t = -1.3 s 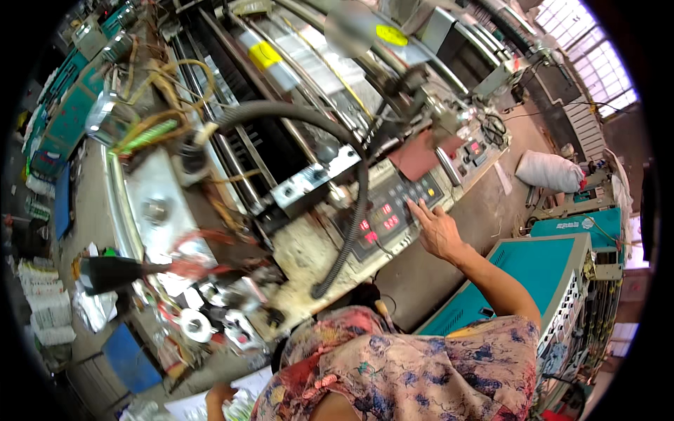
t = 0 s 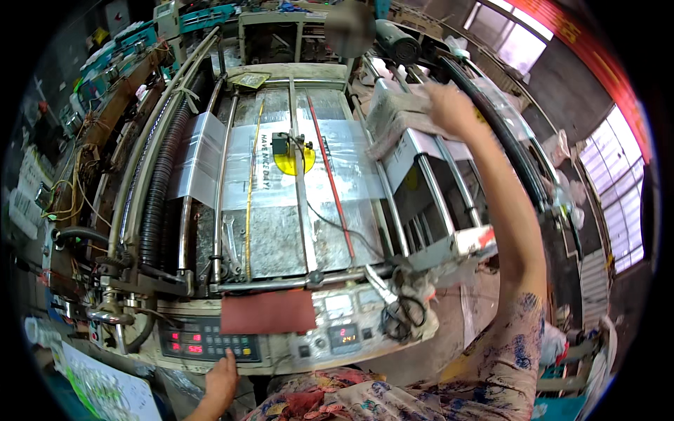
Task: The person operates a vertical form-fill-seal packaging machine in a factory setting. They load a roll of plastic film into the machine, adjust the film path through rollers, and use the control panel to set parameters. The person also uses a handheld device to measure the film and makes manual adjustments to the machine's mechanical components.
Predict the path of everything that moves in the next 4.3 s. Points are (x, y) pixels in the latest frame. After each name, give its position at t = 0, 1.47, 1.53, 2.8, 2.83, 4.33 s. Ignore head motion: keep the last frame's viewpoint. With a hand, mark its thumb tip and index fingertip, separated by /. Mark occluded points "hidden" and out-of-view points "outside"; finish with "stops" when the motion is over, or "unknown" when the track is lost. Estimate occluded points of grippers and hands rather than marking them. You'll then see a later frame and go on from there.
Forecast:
right hand: (429, 103)/(426, 93) (383, 86)/(388, 69) (392, 81)/(398, 71) (437, 151)/(424, 166) (438, 153)/(426, 165) (484, 246)/(482, 238)

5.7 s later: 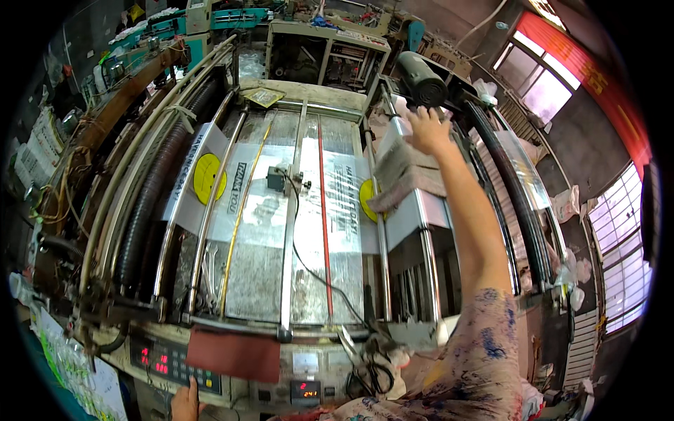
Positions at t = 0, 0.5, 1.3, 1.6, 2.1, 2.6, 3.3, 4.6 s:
left hand: (200, 407)/(190, 381) (196, 417)/(189, 390) outside/(187, 392) (202, 416)/(188, 386) (206, 402)/(195, 376) (210, 399)/(192, 373) stops
right hand: (407, 140)/(411, 116) (385, 138)/(392, 119) (386, 129)/(390, 104) (391, 164)/(378, 134) (442, 300)/(441, 284) (447, 289)/(445, 280) (473, 274)/(472, 268) (480, 274)/(482, 269)

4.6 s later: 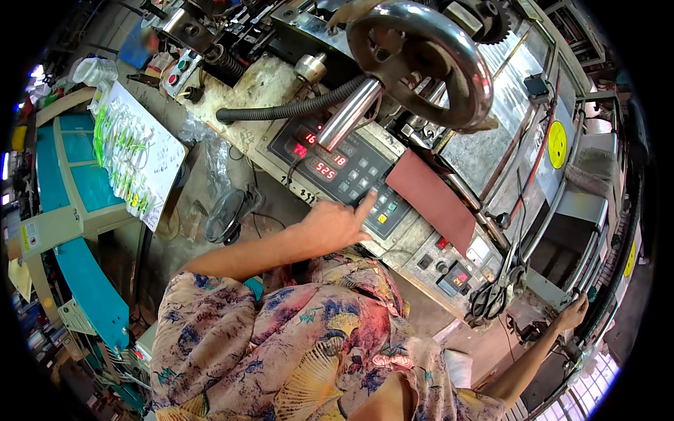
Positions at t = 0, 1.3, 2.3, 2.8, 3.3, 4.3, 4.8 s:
left hand: (364, 239)/(367, 192) (386, 230)/(386, 190) (341, 239)/(358, 203) (334, 225)/(370, 211) (335, 227)/(364, 205) stops

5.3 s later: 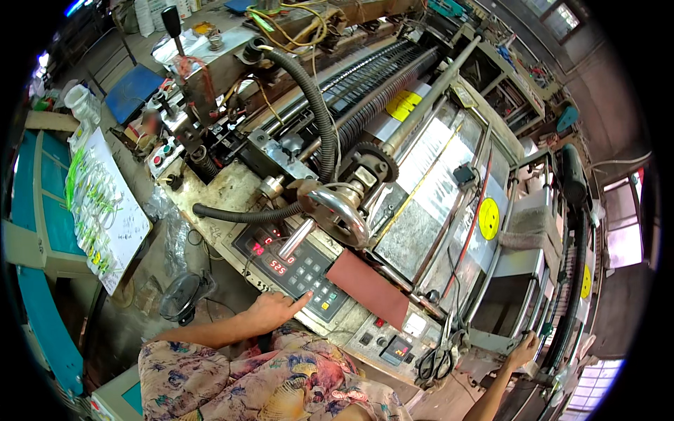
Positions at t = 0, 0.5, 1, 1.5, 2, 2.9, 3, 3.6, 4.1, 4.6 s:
left hand: (286, 311)/(309, 294) (285, 311)/(309, 294) (285, 311)/(309, 293) (289, 317)/(300, 284) (221, 274)/(214, 253) (180, 149)/(183, 142) (179, 152)/(185, 142) (164, 149)/(163, 146) (167, 147)/(173, 143) (164, 150)/(164, 146)
right hand: (533, 333)/(531, 333) (533, 333)/(531, 332) (533, 333)/(531, 333) (536, 333)/(535, 332) (537, 330)/(538, 329) (417, 418)/(414, 416) outside (326, 381)/(323, 381) (301, 367)/(298, 367) (271, 365)/(267, 364)

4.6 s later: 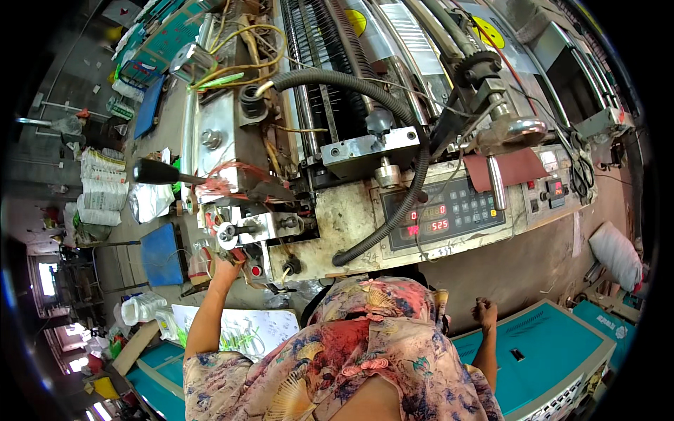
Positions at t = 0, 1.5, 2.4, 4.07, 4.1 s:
translucent plastic bag with yellow smiley print: hidden (225, 89) (248, 80) (194, 195) (195, 197)
left hand: (241, 259)/(237, 257) (223, 210)/(222, 204) (238, 177)/(235, 175) (158, 227)/(159, 225) (158, 229)/(159, 227)

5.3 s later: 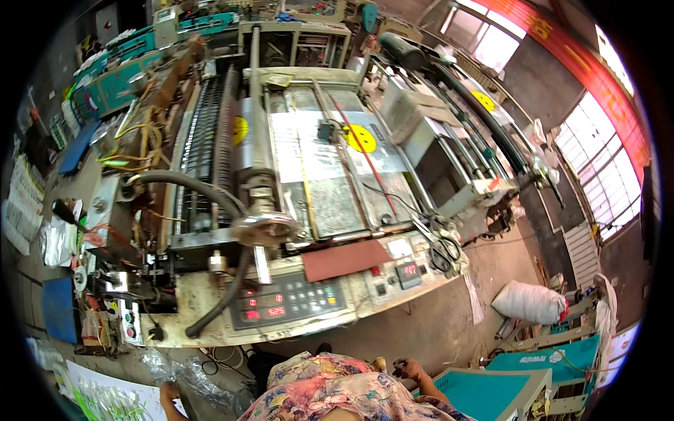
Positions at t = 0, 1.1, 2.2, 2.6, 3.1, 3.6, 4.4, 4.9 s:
left hand: (175, 391)/(174, 389) (280, 377)/(275, 373) (327, 338)/(315, 315) (327, 338)/(320, 309) (327, 338)/(314, 306) (325, 340)/(310, 306) (320, 340)/(306, 306) (320, 339)/(302, 304)
right hand: (395, 366)/(393, 366) (439, 155)/(449, 146) (432, 144)/(445, 137) (432, 150)/(446, 140) (433, 149)/(447, 138) (400, 182)/(398, 178) (368, 224)/(374, 224) (377, 226)/(384, 218)

